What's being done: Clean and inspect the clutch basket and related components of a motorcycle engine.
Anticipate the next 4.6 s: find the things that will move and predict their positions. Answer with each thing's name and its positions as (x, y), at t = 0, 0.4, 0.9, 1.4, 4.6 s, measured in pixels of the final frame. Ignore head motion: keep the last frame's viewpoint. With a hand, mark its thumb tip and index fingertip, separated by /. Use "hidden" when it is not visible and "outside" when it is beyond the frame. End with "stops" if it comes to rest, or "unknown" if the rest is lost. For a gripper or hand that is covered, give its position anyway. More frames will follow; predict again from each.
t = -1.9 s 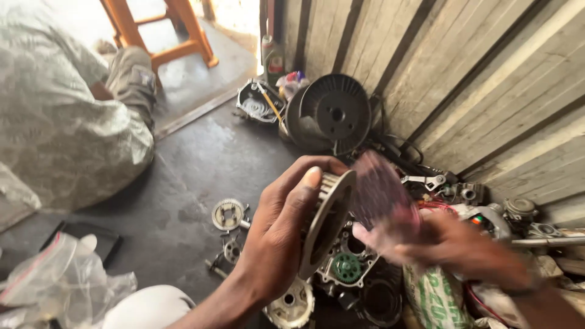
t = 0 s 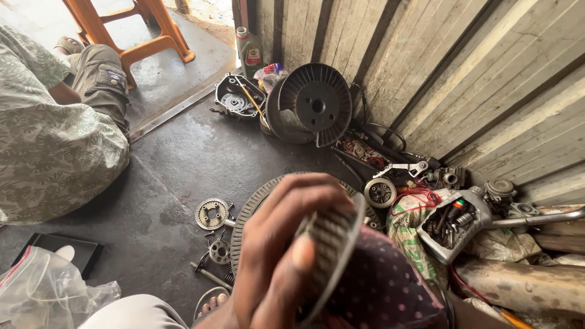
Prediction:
splined metal clutch hub: (327, 256) (321, 247) (370, 266) (303, 233) (321, 247)
purple polka-dot cloth: (384, 283) (376, 261) (443, 289) (379, 254) (372, 265)
left hand: (316, 234)/(343, 200) (308, 217)/(330, 188) (367, 297)/(368, 253) (283, 179)/(323, 180) (316, 184)/(333, 198)
right hand: outside/(319, 286) (345, 226)/(345, 192) (324, 240)/(320, 195) (346, 262)/(334, 209) outside/(348, 311)

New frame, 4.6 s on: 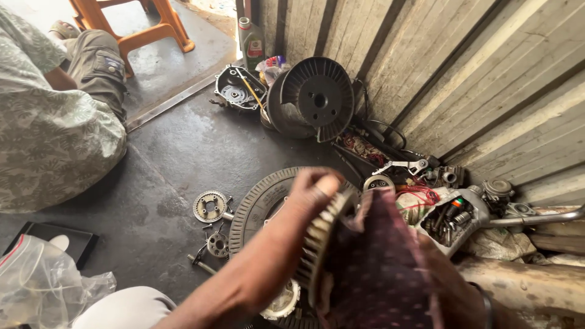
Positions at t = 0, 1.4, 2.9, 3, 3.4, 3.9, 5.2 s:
splined metal clutch hub: (327, 245) (338, 254) (334, 250) (333, 246) (330, 248) (321, 254) (333, 256)
purple polka-dot cloth: (377, 265) (389, 297) (382, 287) (382, 287) (415, 239) (381, 254) (384, 273)
left hand: (326, 181)/(340, 196) (330, 273)/(328, 203) (333, 224)/(342, 192) (328, 215)/(339, 187) (310, 202)/(342, 171) (326, 194)/(341, 209) (343, 237)/(346, 200)
right hand: outside/(351, 310) (209, 310)/(182, 283) unknown

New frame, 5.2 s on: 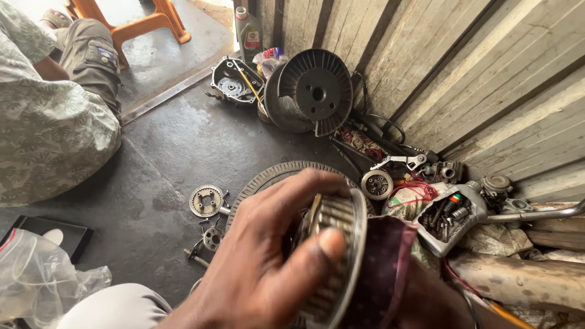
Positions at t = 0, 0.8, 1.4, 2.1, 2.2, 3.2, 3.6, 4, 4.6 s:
splined metal clutch hub: (333, 256) (337, 256) (322, 248) (335, 258) (349, 265) (347, 238) (341, 246) (362, 233) (377, 238)
purple polka-dot cloth: (384, 270) (389, 267) (416, 225) (390, 249) (400, 247) hidden hidden (419, 246) (429, 258)
left hand: (344, 237)/(346, 196) (341, 236)/(351, 200) (315, 174)/(330, 178) (343, 221)/(343, 196) (353, 231)/(353, 202) (343, 201)/(358, 187) (339, 203)/(342, 194) (364, 232)/(348, 164) (388, 289)/(373, 188)
right hand: outside (354, 286)/(339, 268) (415, 223)/(390, 206) (369, 277)/(354, 255) (375, 280)/(358, 250) unknown

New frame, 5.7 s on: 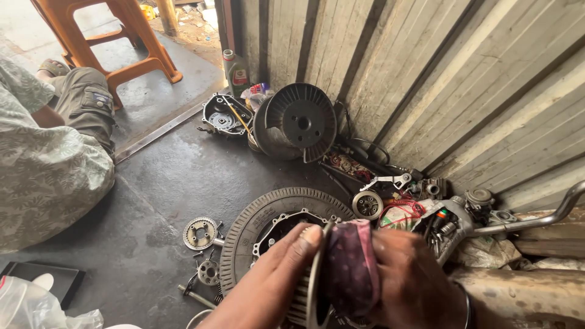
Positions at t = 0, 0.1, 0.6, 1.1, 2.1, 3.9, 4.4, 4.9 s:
splined metal clutch hub: (313, 279) (313, 281) (317, 276) (328, 266) (313, 268) (275, 224) (283, 223) (284, 222)
purple polka-dot cloth: (352, 267) (356, 269) (358, 264) (371, 259) (403, 248) outside outside outside
left hand: (310, 232)/(327, 231) (312, 238)/(323, 229) (312, 230)/(331, 227) (324, 251)/(331, 211) (300, 231)/(327, 213) (264, 224)/(246, 159) (277, 215)/(274, 187) (275, 210)/(273, 191)

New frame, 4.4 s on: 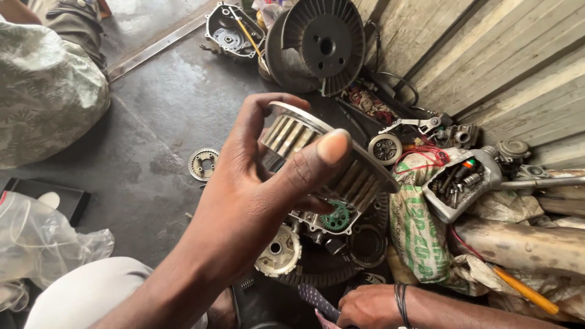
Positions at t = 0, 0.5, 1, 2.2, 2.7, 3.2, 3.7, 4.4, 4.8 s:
splined metal clutch hub: (327, 157) (327, 157) (330, 161) (343, 208) (361, 223) (290, 202) (311, 231) (329, 255) (320, 250)
purple polka-dot cloth: (320, 304) (320, 304) (312, 328) (288, 312) stops
dark clutch friction plate ring: (367, 245) (367, 245) (367, 245) (367, 245) (367, 245) (367, 245) (367, 245) (369, 231) (369, 231)
left hand: (333, 145)/(309, 110) (333, 137)/(305, 116) (328, 124)/(305, 126) (340, 164)/(307, 156) (408, 308)/(351, 129) (299, 181)/(271, 154) unknown
right hand: outside outside/(349, 328) outside (386, 209)/(362, 199) (400, 212)/(369, 210) (383, 248)/(383, 245) (373, 272)/(367, 257) (364, 259)/(369, 255) (370, 258)/(369, 251)

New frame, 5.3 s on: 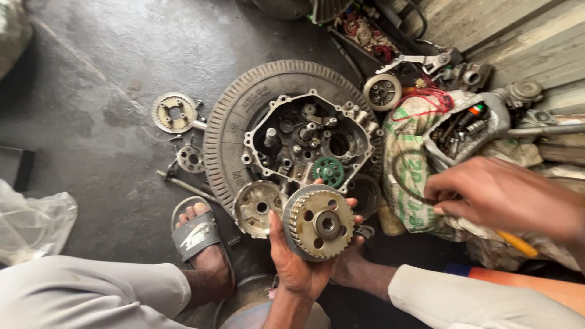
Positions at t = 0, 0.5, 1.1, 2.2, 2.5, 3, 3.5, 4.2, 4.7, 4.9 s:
splined metal clutch hub: (319, 223) (322, 227) (324, 229) (334, 230) (335, 230) (335, 230) (318, 229) (311, 222) stops
dark clutch friction plate ring: (418, 176) (337, 240) (329, 234) (326, 235) (326, 234) (324, 233) (313, 232) (305, 225) (305, 231) (304, 232)
left hand: (266, 214)/(315, 182) (268, 216)/(317, 181) (272, 214)/(320, 183) (276, 216)/(342, 199) (285, 215)/(340, 201) (276, 218)/(338, 199) (263, 219)/(310, 182) (259, 215)/(301, 180) stops
right hand: (431, 213)/(427, 198) (382, 283)/(364, 266) (374, 276)/(354, 259) (357, 272)/(307, 213) (358, 263)/(307, 212) (354, 268)/(307, 209) (363, 257)/(338, 178) (361, 215)/(369, 206) (352, 205)/(354, 204) (351, 201)/(352, 203)

